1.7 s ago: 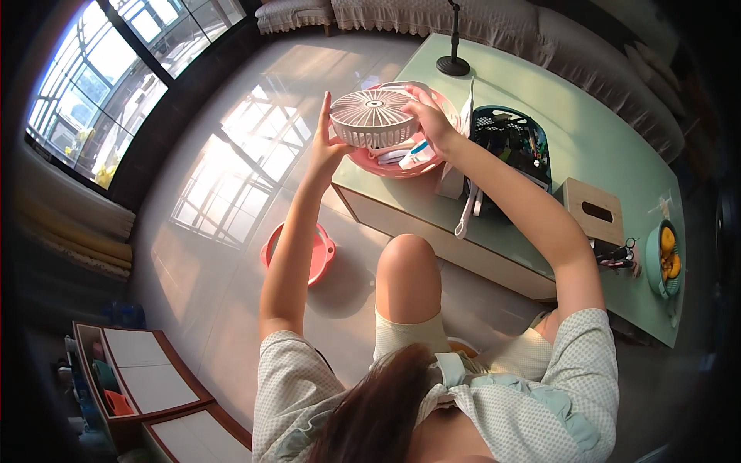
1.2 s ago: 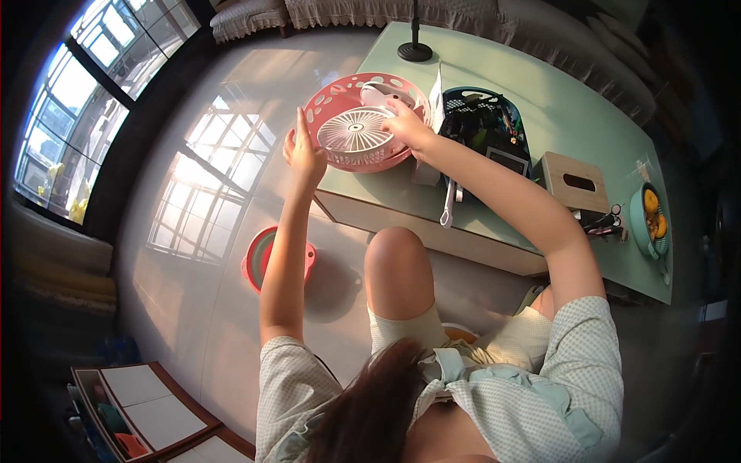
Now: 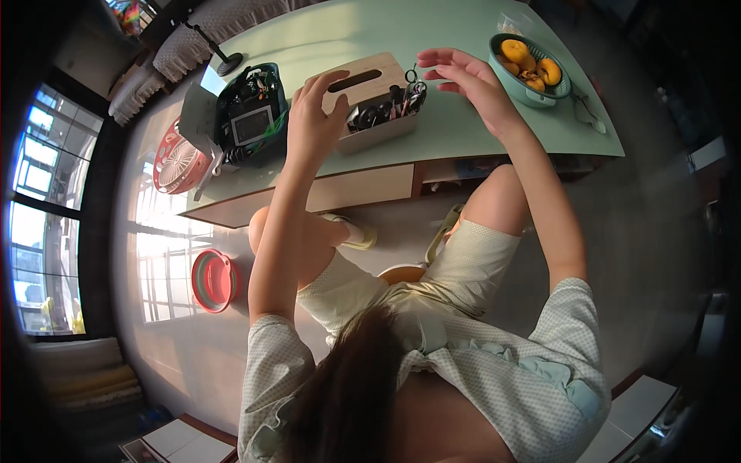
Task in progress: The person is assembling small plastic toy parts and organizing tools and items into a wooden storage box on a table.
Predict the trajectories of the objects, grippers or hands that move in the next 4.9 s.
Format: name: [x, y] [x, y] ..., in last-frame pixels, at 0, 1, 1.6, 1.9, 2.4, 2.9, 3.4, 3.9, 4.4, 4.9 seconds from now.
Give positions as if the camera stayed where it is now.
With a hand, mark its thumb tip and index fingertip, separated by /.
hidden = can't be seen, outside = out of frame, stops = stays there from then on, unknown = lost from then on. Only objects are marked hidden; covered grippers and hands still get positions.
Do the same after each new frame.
wood-lidded tissue box organizer: [366, 96] [360, 95] [374, 73] stops
black-handled scissors: [368, 117] [368, 117] [368, 117] [385, 64] [345, 82] [355, 135] [364, 140] [365, 141] [378, 134] [384, 124]
silver marker with black cap: hidden hidden hidden [418, 66] [407, 55] [424, 130] [429, 127] [435, 121] [427, 137] [431, 119]
left hand: [343, 97]/[345, 74] [379, 127]/[369, 115] [382, 94]/[378, 89] [377, 73]/[372, 76] [318, 92]/[326, 100] [328, 140]/[336, 144] [344, 138]/[336, 134] [355, 144]/[351, 131] [386, 151]/[377, 124] [393, 141]/[392, 124]
right hand: [440, 67]/[418, 58] [404, 113]/[394, 90] [421, 82]/[417, 72] [420, 62]/[419, 53] [427, 46]/[429, 38] [440, 113]/[439, 110] [450, 111]/[449, 109] [400, 153]/[389, 142] [431, 137]/[422, 128] [436, 124]/[430, 121]

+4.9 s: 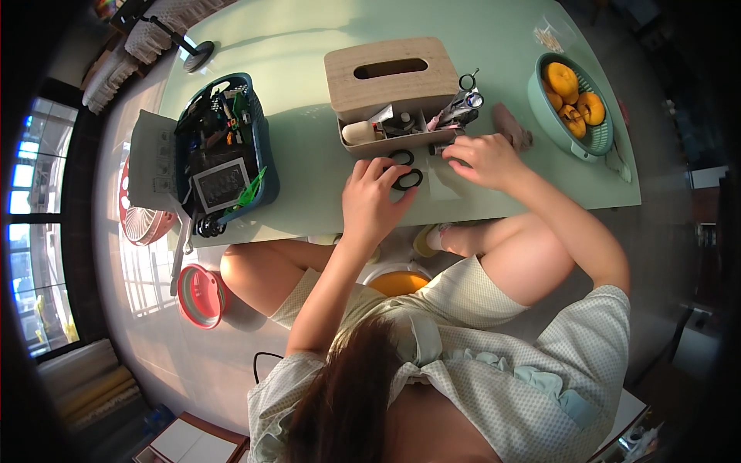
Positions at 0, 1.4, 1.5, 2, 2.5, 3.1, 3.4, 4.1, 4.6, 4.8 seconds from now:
cream earbud case: [358, 132] [323, 138] [326, 155] [412, 189] [451, 183] [446, 176] stops
red and white glue tube: [381, 116] [374, 114] [379, 119] [435, 163] [463, 167] [458, 158] stops
thin pink stick tool: hidden hidden hidden hidden hidden hidden hidden [410, 124] [465, 177] [483, 192]
long metal hair clip: hidden hidden hidden hidden hidden hidden hidden [462, 114] [503, 138] [504, 154]
left hand: [405, 189]/[405, 169] [330, 148]/[315, 136] [329, 162]/[314, 150] [411, 192]/[401, 178] [446, 185]/[436, 172] [419, 156]/[413, 153] [413, 142]/[408, 133] [406, 129]/[402, 122] [435, 168]/[429, 167] [463, 187]/[456, 184]
right hand: [457, 165]/[451, 159] [401, 109]/[399, 105] [411, 114]/[406, 108] [458, 158]/[456, 152] [478, 162]/[476, 164] [477, 161]/[479, 159] [454, 138]/[456, 121] [455, 122]/[460, 102] [530, 130]/[526, 114] [525, 152]/[520, 136]

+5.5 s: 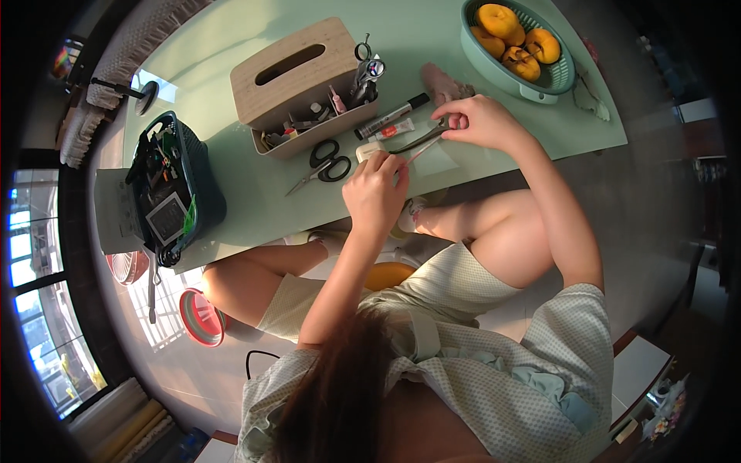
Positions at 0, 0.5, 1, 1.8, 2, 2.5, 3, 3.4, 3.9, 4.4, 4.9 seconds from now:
thin pink stick tool: [421, 150] [400, 157] stops
small pink tube: [337, 102] [337, 102] [341, 99] [312, 102] [332, 122] [391, 144] [403, 128] stops
black utility knife: hidden hidden [359, 93] [368, 74] [394, 74] [427, 134] [421, 141] [423, 144] [418, 152] stops
left hand: [402, 169]/[399, 164] [358, 129]/[351, 126] [343, 105]/[334, 97] [313, 105]/[304, 96] [324, 125]/[316, 117] [373, 159]/[364, 152] [390, 149]/[385, 143] [393, 147]/[386, 138] [359, 125]/[352, 117] [359, 117]/[348, 105] [355, 112]/[350, 107]
right hand: [447, 136]/[438, 122] [443, 110]/[442, 101] [376, 100]/[380, 84] [390, 69]/[396, 56] [426, 60]/[424, 50] [440, 105]/[432, 99] [434, 112]/[433, 101] [432, 113]/[429, 104] [416, 86]/[412, 77] [375, 68]/[378, 57] [364, 78]/[368, 66]

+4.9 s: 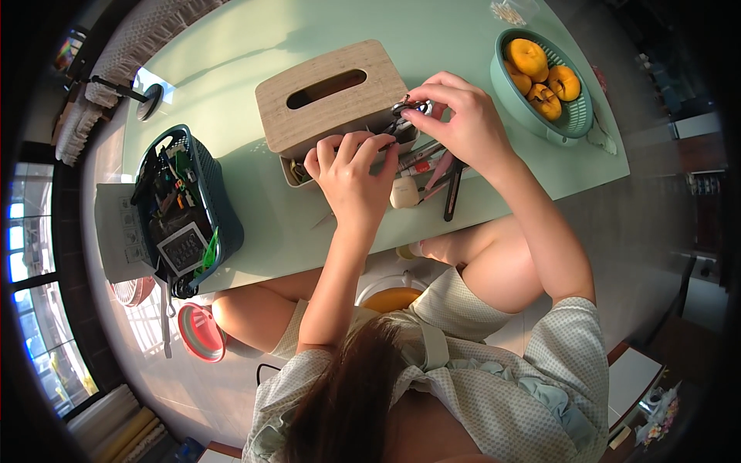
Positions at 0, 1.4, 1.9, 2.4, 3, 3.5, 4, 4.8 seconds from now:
slim scissors with ring handles: [408, 109] [437, 145] [430, 143] [434, 151] stops
thin black tool: [388, 140] [394, 184] [385, 184] [384, 189] stops
small white-capped bottle: [352, 142] [352, 142] [352, 142] [352, 142] [355, 142] [361, 144] [366, 140] [422, 169]
small metal nail clipper: hidden hidden hidden hidden hidden [325, 157] [322, 165] [397, 188]
left hand: [390, 147]/[387, 142] [377, 197]/[374, 193] [371, 192]/[368, 185] [335, 174]/[327, 169] [332, 156]/[318, 158] [331, 158]/[322, 158] [321, 168]/[313, 165] [386, 182]/[374, 180]
right hand: [407, 114]/[411, 101] [449, 127]/[447, 136] [442, 135]/[441, 131] [429, 132]/[434, 129] [370, 142]/[365, 134] [365, 146]/[372, 141] [361, 141]/[361, 134] [428, 142]/[426, 137]

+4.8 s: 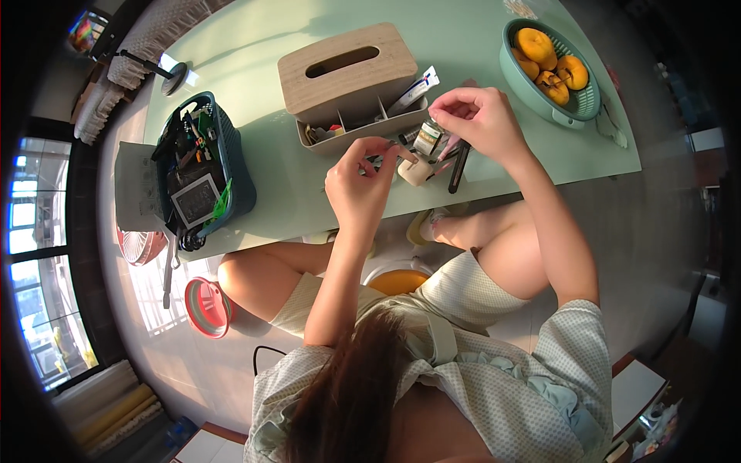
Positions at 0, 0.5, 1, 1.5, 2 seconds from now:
small white-capped bottle: [428, 137] [433, 136] [444, 142] hidden hidden
small metal nail clipper: [404, 153] [412, 149] [424, 155] hidden hidden
left hand: [394, 148]/[383, 146] [401, 148]/[390, 146] [384, 150]/[376, 145] [307, 133]/[304, 130] [310, 133]/[306, 130]
right hand: [435, 112]/[434, 109] [446, 119]/[443, 118] [444, 117]/[445, 115] [381, 129]/[378, 121] [342, 126]/[338, 123]

